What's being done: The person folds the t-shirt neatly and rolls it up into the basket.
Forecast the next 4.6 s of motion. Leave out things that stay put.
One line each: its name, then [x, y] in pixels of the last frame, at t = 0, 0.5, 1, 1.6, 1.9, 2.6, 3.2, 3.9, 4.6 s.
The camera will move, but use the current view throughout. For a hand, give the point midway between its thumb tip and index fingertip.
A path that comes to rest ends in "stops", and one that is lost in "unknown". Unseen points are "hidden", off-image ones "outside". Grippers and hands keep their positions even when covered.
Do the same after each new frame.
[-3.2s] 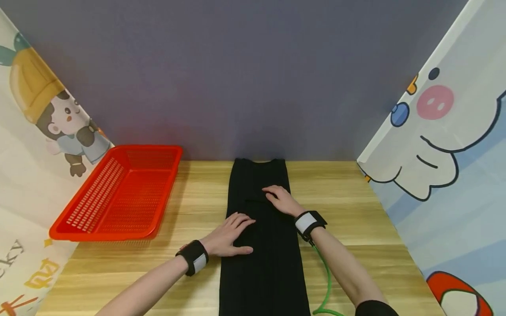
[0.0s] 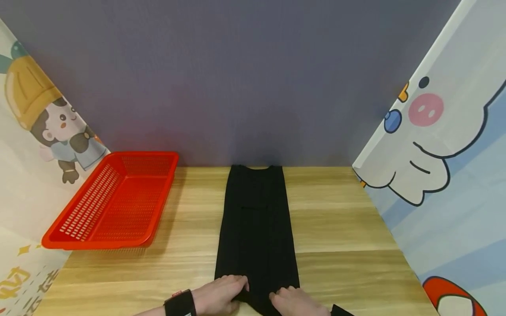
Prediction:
left hand: [245, 303] [247, 301] [247, 301] [244, 296] [244, 294] [242, 297] [241, 295] [255, 301] [248, 298]

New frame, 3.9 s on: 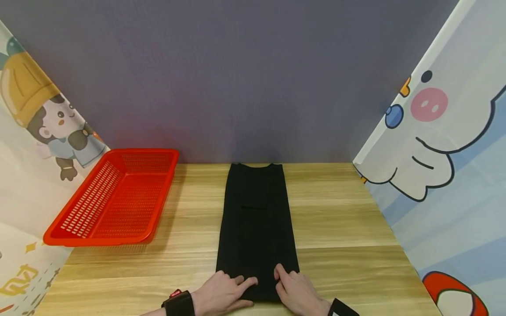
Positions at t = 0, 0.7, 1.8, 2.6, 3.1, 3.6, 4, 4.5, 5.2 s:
left hand: [256, 297] [248, 294] [245, 283] [245, 281] [254, 287] [247, 282] [250, 279] [250, 288] [248, 285]
right hand: [280, 286] [266, 293] [274, 284] [267, 289] [267, 282] stops

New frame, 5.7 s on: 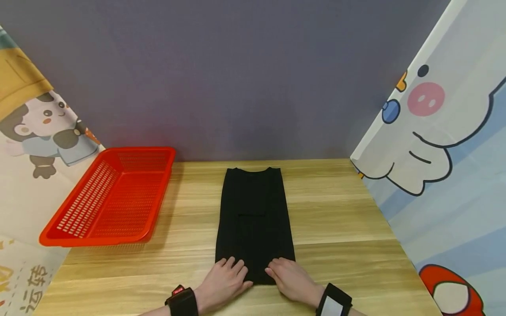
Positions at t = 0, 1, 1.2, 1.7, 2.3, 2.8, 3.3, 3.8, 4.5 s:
left hand: [249, 282] [246, 275] [249, 274] [245, 280] [245, 276] [248, 276] [246, 271] [251, 273] [246, 268]

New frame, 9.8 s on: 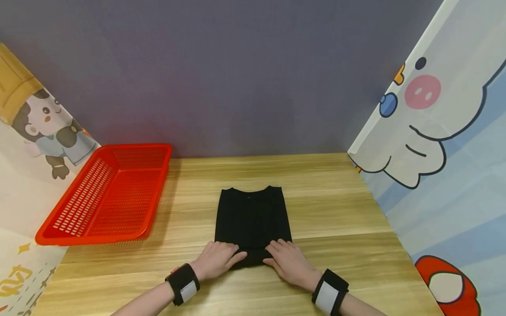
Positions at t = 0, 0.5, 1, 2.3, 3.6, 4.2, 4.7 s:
right hand: [267, 259] [268, 257] [265, 256] [269, 256] [268, 248] stops

